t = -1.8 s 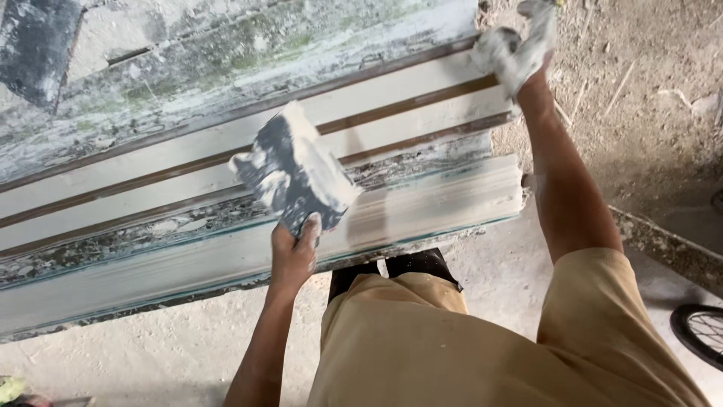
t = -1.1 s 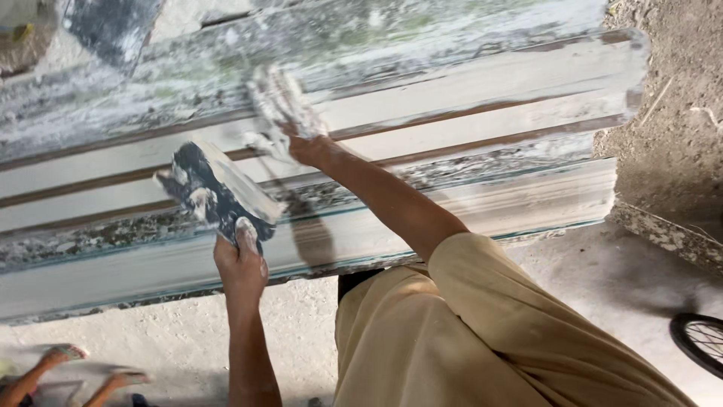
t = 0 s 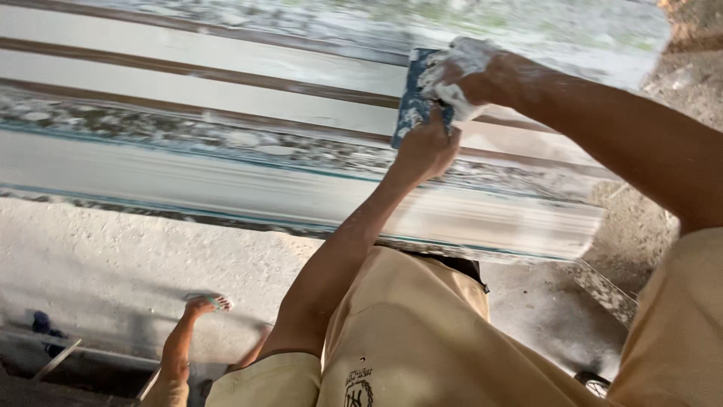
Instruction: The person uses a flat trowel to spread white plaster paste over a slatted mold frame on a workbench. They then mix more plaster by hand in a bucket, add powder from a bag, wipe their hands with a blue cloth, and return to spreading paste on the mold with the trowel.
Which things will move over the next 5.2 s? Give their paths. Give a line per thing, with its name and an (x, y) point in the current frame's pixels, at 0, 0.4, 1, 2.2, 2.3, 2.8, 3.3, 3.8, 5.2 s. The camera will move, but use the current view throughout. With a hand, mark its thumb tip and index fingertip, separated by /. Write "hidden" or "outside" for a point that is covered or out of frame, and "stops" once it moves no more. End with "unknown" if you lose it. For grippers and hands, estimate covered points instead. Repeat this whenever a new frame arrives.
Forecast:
dark blue flat plastering trowel: (420, 99) (605, 133) (639, 158) (357, 149) (359, 141) (347, 93) (433, 85) (652, 140) outside
left hand: (456, 133)/(441, 109) (635, 165)/(608, 135) (606, 181)/(607, 169) (375, 195)/(369, 176) (378, 188)/(366, 167) (382, 109)/(367, 83) (474, 103)/(452, 80) (662, 173)/(648, 140) (45, 301)/(25, 289)
right hand: (434, 90)/(436, 74) (614, 123)/(618, 101) outside/(705, 93) (414, 159)/(424, 110) (471, 166)/(482, 117) (398, 92)/(389, 44) (464, 84)/(455, 47) (660, 127)/(658, 94) (16, 243)/(46, 243)

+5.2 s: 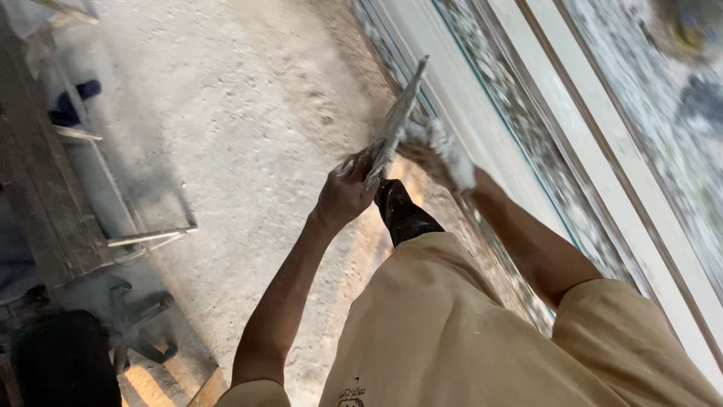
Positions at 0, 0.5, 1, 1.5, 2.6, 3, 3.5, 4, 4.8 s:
dark blue flat plastering trowel: (398, 122) outside outside outside outside outside outside outside outside
left hand: (371, 173)/(368, 151) (205, 16)/(213, 1) outside outside outside outside outside outside outside
right hand: (438, 138)/(403, 141) outside outside outside outside (355, 1)/(351, 8) (445, 88)/(448, 84) (426, 56)/(458, 46) (449, 52)/(495, 41)

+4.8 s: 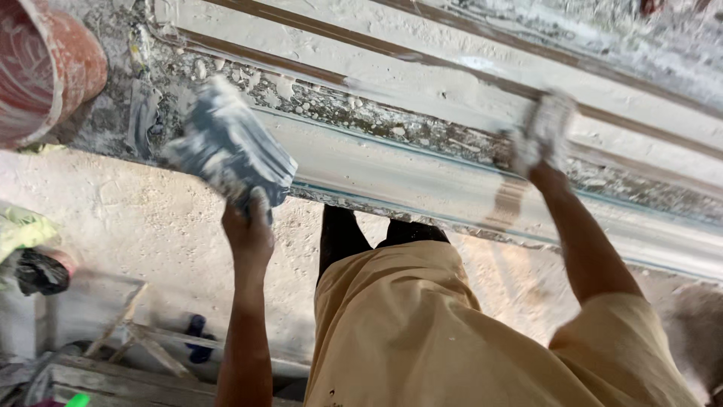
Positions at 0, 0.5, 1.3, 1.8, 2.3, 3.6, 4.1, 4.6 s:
dark blue flat plastering trowel: (232, 147) (242, 3) outside (358, 20) (596, 117) (339, 180) (329, 209) outside
left hand: (260, 192)/(260, 188) (289, 47)/(274, 22) (285, 10)/outside (405, 51)/(387, 36) (604, 144)/(587, 139) (347, 225)/(344, 220) (357, 261)/(344, 242) (41, 344)/(37, 308)
right hand: (495, 128)/(538, 86) (271, 11)/outside unknown

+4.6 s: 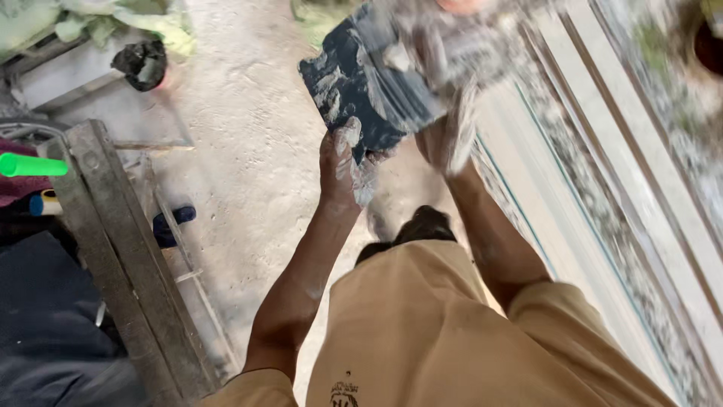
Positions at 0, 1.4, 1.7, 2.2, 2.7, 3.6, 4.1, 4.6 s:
dark blue flat plastering trowel: (371, 85) outside outside outside outside outside (405, 1) outside
small gray plaster-covered scraper: (456, 83) (456, 83) (456, 83) (452, 138) (373, 68) (406, 3) outside outside
left hand: (343, 129)/(359, 110) outside outside outside outside (395, 1)/outside outside outside
right hand: (431, 107)/(461, 83) (439, 114)/(448, 132) (484, 70)/(486, 86) (446, 152)/(447, 173) (379, 87)/(392, 93) (421, 5)/(420, 3) outside outside

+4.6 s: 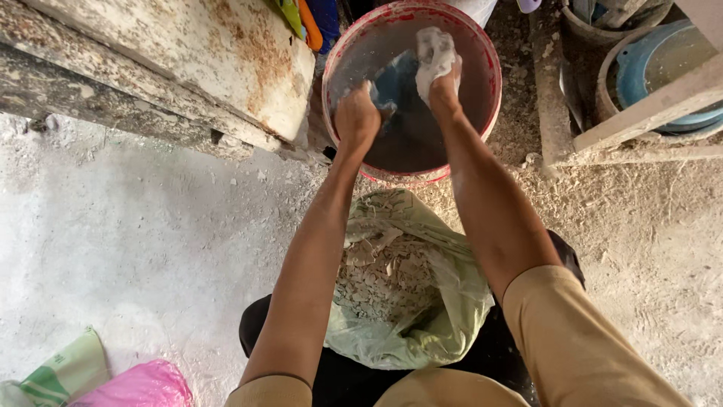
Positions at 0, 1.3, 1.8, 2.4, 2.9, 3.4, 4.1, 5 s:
dark blue flat plastering trowel: (398, 88) (391, 100) (410, 93) (399, 98) (391, 102) (393, 98) (379, 97) (394, 104)
small gray plaster-covered scraper: (432, 62) (434, 82) (441, 66) (425, 86) (430, 102) (419, 80) (427, 98) (444, 81)
left hand: (366, 92)/(366, 93) (381, 107)/(373, 92) (391, 119)/(384, 106) (395, 101)/(384, 76) (390, 91)/(376, 71) (377, 91)/(369, 75) (378, 85)/(358, 79) (387, 104)/(368, 97)
right hand: (437, 31)/(423, 23) (421, 45)/(416, 41) (431, 36)/(427, 29) (414, 46)/(407, 45) (422, 58)/(410, 58) (411, 52)/(409, 48) (426, 55)/(409, 43) (445, 33)/(443, 23)

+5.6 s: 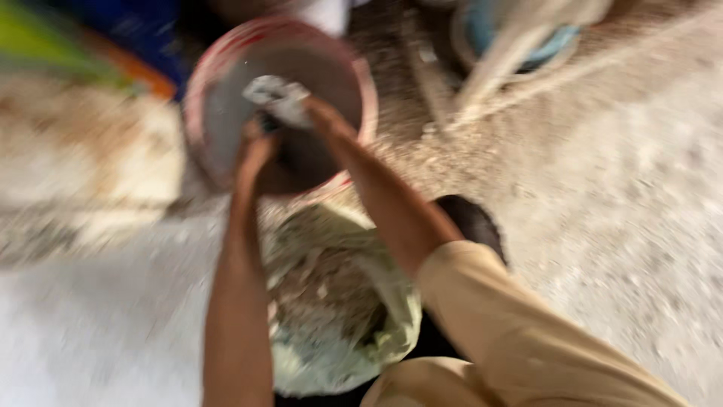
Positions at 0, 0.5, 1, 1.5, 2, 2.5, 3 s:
dark blue flat plastering trowel: (273, 122) (260, 119) (285, 110) (270, 104) (274, 103) (293, 124) (302, 130)
left hand: (275, 113)/(269, 113) (252, 108)/(250, 112) (271, 88)/(271, 75) (258, 93)/(231, 101) (270, 93)/(249, 78) (278, 92)/(277, 100) (289, 110)/(281, 98)

